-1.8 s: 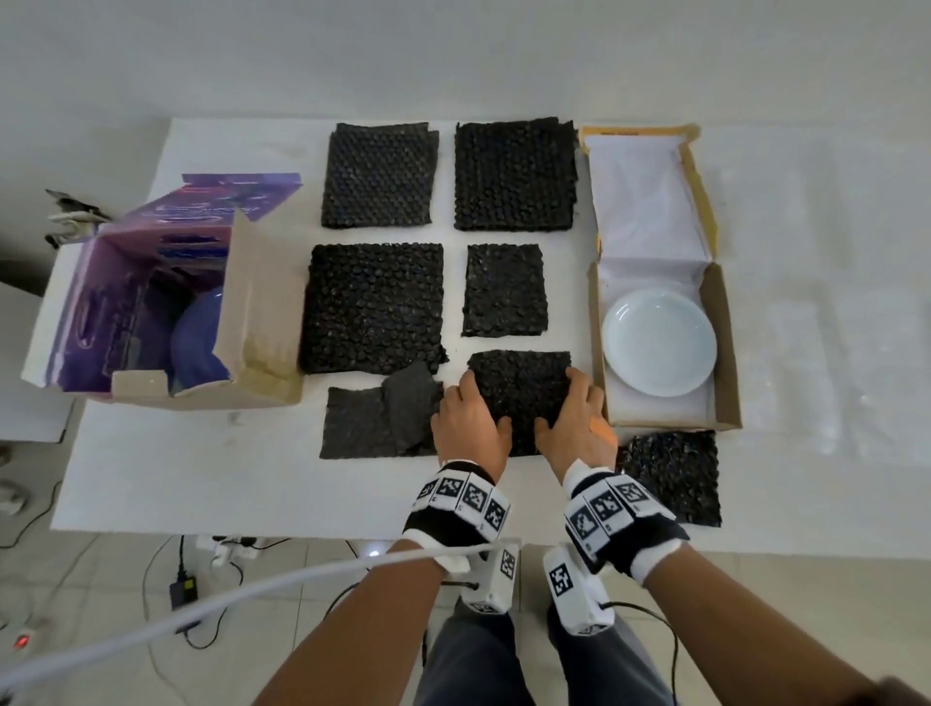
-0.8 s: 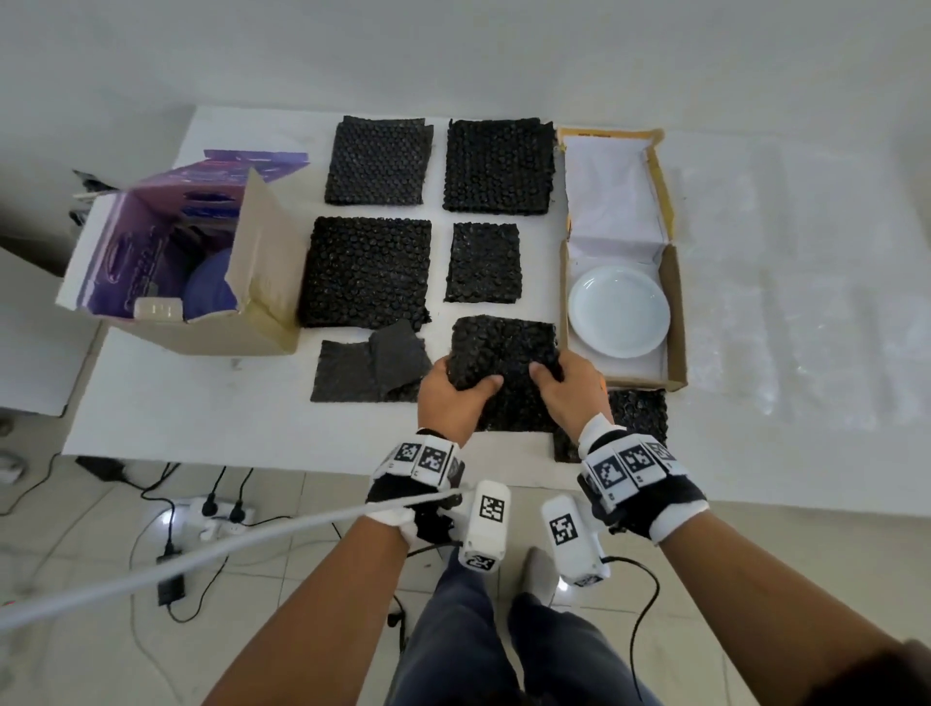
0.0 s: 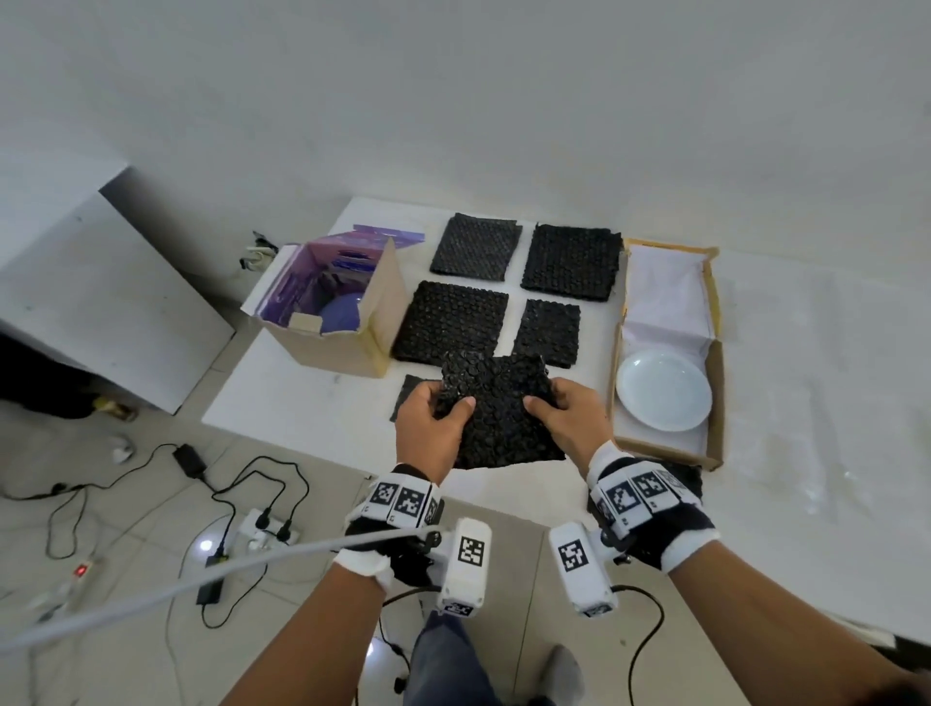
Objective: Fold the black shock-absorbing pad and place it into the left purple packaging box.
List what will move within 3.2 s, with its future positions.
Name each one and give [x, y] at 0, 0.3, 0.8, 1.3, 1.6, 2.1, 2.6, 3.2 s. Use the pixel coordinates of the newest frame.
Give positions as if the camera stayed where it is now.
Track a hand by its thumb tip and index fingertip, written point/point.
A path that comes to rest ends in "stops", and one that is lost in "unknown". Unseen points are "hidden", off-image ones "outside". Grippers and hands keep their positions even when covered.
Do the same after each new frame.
black bubble-wrap pad: [496, 408] [434, 347] [328, 272] [288, 249] [302, 265] [302, 277] [297, 290] [302, 331]
left hand: [470, 397]/[457, 389] [416, 334]/[402, 332] [310, 265]/[300, 263] [298, 245]/[296, 245] [292, 260]/[297, 251] [297, 249]/[301, 264] [287, 264]/[281, 252] [282, 280]/[284, 273]
right hand: [526, 398]/[538, 407] [455, 340]/[475, 352] [345, 264]/[357, 273] [289, 263]/[294, 251] [315, 268]/[327, 254] [322, 277]/[305, 260] [310, 289]/[313, 277] [308, 314]/[314, 316]

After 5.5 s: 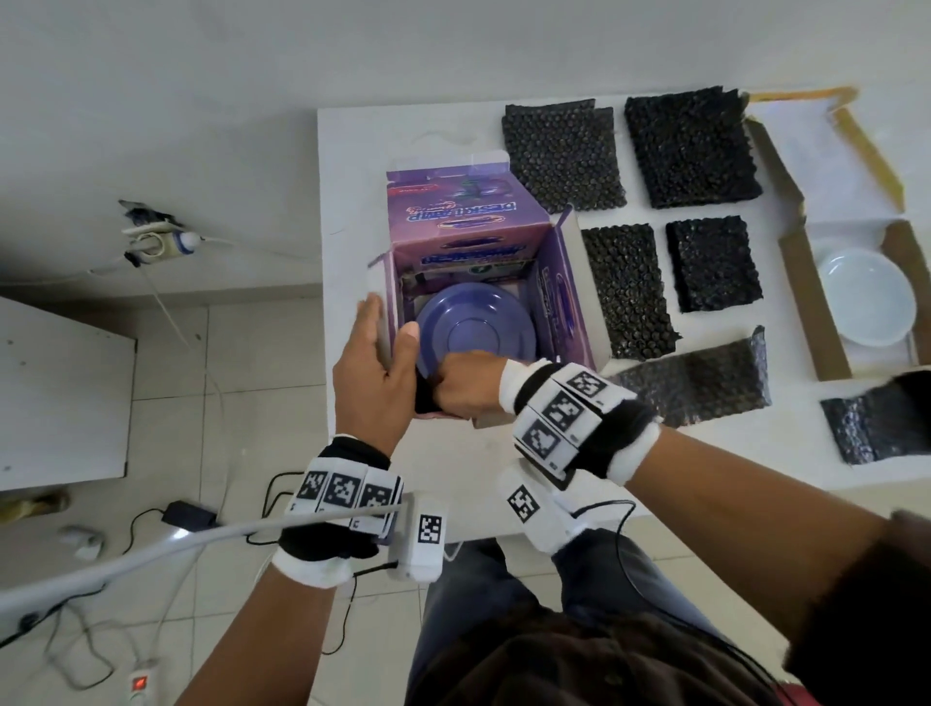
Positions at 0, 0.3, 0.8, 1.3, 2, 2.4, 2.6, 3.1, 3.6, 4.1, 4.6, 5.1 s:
thin dark grey bubble-wrap strip: [691, 383] [691, 383] [691, 383] [694, 391] [730, 404] [771, 423] [777, 415] [756, 432] [720, 461] [729, 452] [715, 449] [696, 455]
left hand: [404, 325]/[370, 293] [456, 355]/[424, 331] [689, 457]/[678, 457] [634, 418]/[578, 405] [697, 420]/[665, 393] [737, 407]/[747, 411] [761, 416]/[748, 413] [731, 431]/[734, 417] [682, 465]/[688, 434] [699, 437]/[684, 425] [677, 458]/[660, 435] [668, 445]/[658, 443]
right hand: [437, 398]/[444, 416] [510, 391]/[489, 386] [761, 445]/[782, 451] [761, 388]/[758, 400] [751, 408]/[769, 398] [781, 452]/[766, 437] [787, 469]/[770, 445] [765, 400]/[746, 407] [724, 444]/[735, 449] [744, 408]/[762, 416] [732, 408]/[762, 410] [707, 452]/[729, 451]

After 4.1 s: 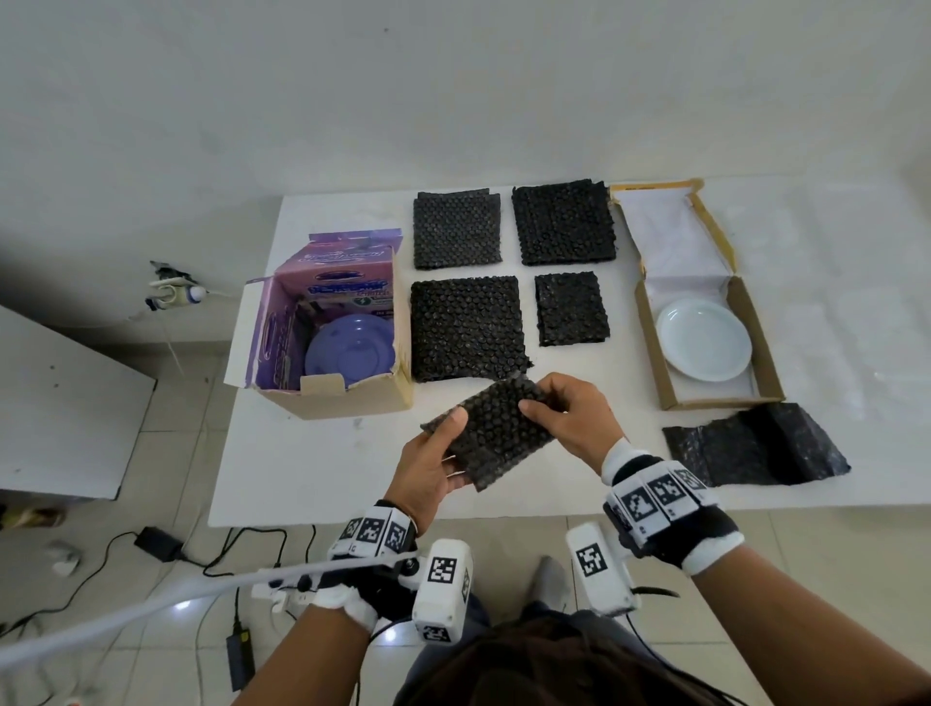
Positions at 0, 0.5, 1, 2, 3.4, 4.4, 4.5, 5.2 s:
thin dark grey bubble-wrap strip: [490, 429] [492, 433] [470, 435] [463, 440] [308, 309] hidden hidden hidden
left hand: [463, 414]/[475, 414] [473, 445]/[465, 426] [475, 437]/[468, 435] [448, 432]/[457, 425] [255, 303]/[244, 293] [275, 333]/[273, 311] stops
right hand: [521, 401]/[532, 408] [521, 405]/[537, 404] [481, 433]/[490, 428] [490, 420]/[482, 405] [327, 306]/[321, 304] [316, 331]/[307, 323] stops

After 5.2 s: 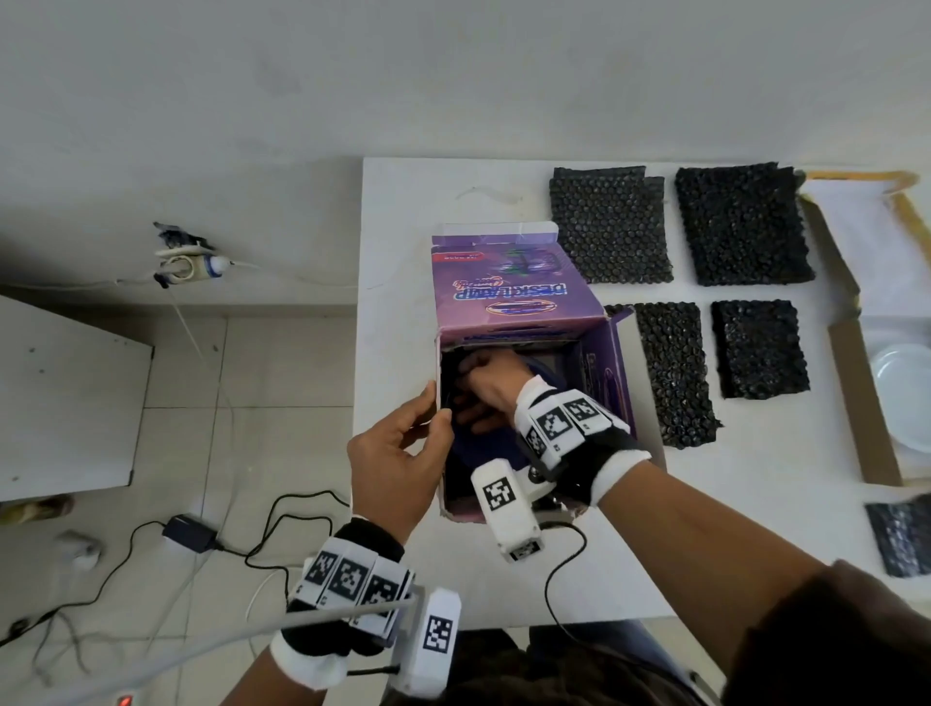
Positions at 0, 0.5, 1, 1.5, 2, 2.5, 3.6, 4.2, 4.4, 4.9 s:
glossy black bubble-wrap strip: [902, 537] [902, 537] [902, 537] [902, 537] [902, 537] [911, 514] [868, 524] [752, 534] [746, 536] [745, 525]
left hand: [446, 416]/[429, 381] [444, 413]/[435, 380] [494, 429]/[467, 392] [842, 554]/[831, 528] outside/[907, 552] outside/[875, 500] outside [796, 583]/[783, 573] [785, 577]/[760, 575] [812, 549]/[794, 556]
right hand: [463, 382]/[452, 381] [444, 403]/[444, 423] [522, 392]/[518, 395] [929, 572]/outside outside outside outside [847, 578]/[883, 596] [850, 588]/[879, 598] [813, 625]/[809, 574]

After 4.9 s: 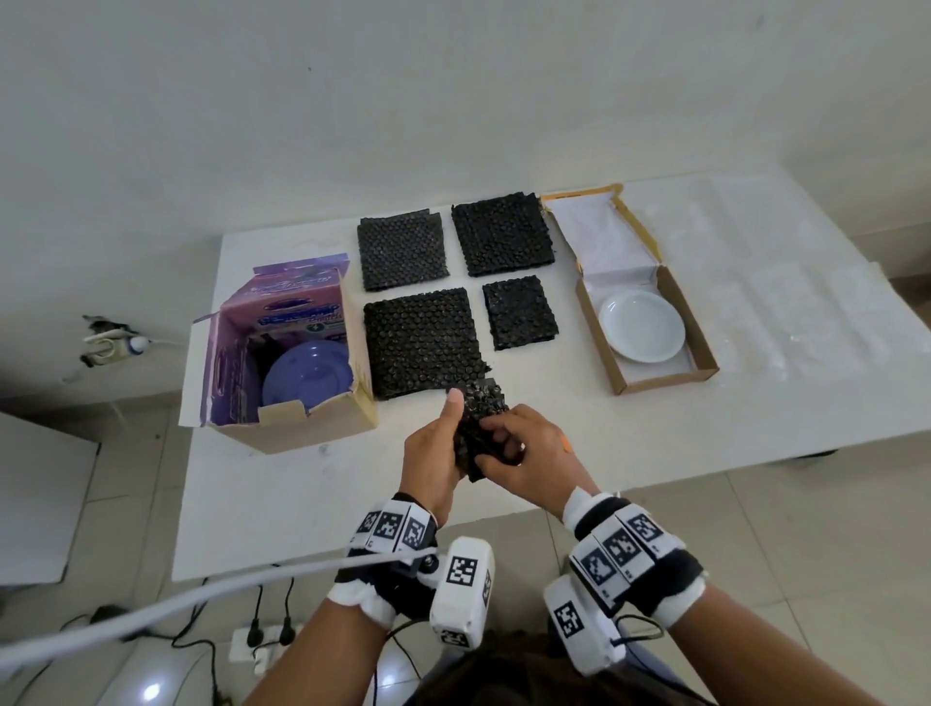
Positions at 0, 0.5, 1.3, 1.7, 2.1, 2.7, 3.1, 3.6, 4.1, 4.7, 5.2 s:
glossy black bubble-wrap strip: [480, 422] [457, 426] [287, 340] [270, 330] [281, 328] [327, 337] hidden hidden hidden hidden hidden
left hand: [462, 396]/[482, 420] [445, 418]/[452, 406] [225, 314]/[257, 318] [237, 314]/[214, 311] [256, 311]/[255, 308] [312, 328]/[304, 320] [345, 340]/[343, 342] [351, 340]/[353, 334] [343, 327]/[349, 338] [346, 334]/[343, 343] [341, 342]/[349, 347]
right hand: [480, 456]/[477, 422] [475, 418]/[471, 413] [310, 319]/[268, 312] [258, 309]/[260, 304] [271, 318]/[269, 313] [335, 324]/[340, 306] [342, 341]/[340, 311] [355, 345]/[349, 313] [351, 342]/[346, 315] [356, 340]/[353, 315] [357, 333]/[355, 307]

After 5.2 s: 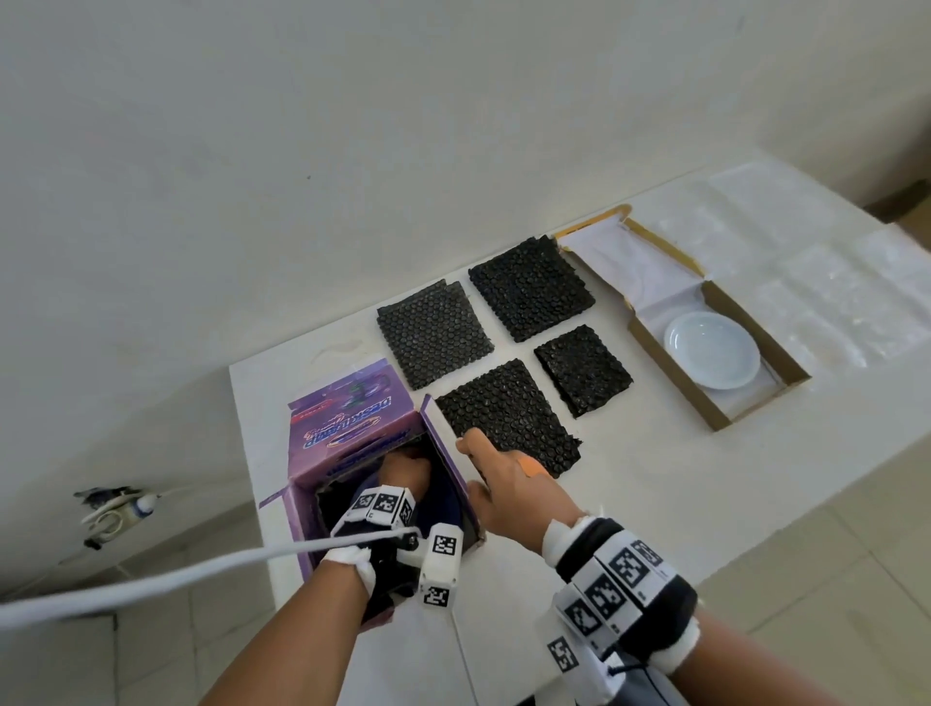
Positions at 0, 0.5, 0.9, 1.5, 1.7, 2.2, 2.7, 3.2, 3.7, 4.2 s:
left hand: [418, 463]/[423, 462] [424, 445]/[430, 457] [458, 479]/[465, 486] [483, 610]/[476, 613] [468, 618]/[465, 626] [450, 526]/[450, 537] [460, 533]/[464, 550] [551, 466]/[551, 484] [597, 382]/[571, 384] [590, 376]/[570, 377]
right hand: [473, 473]/[455, 440] [475, 475]/[461, 440] [479, 495]/[463, 452] [522, 561]/[493, 525] [520, 564]/[492, 528] [534, 534]/[512, 499] [537, 540]/[523, 508] [592, 477]/[581, 450] [618, 385]/[615, 365] [616, 381]/[605, 366]

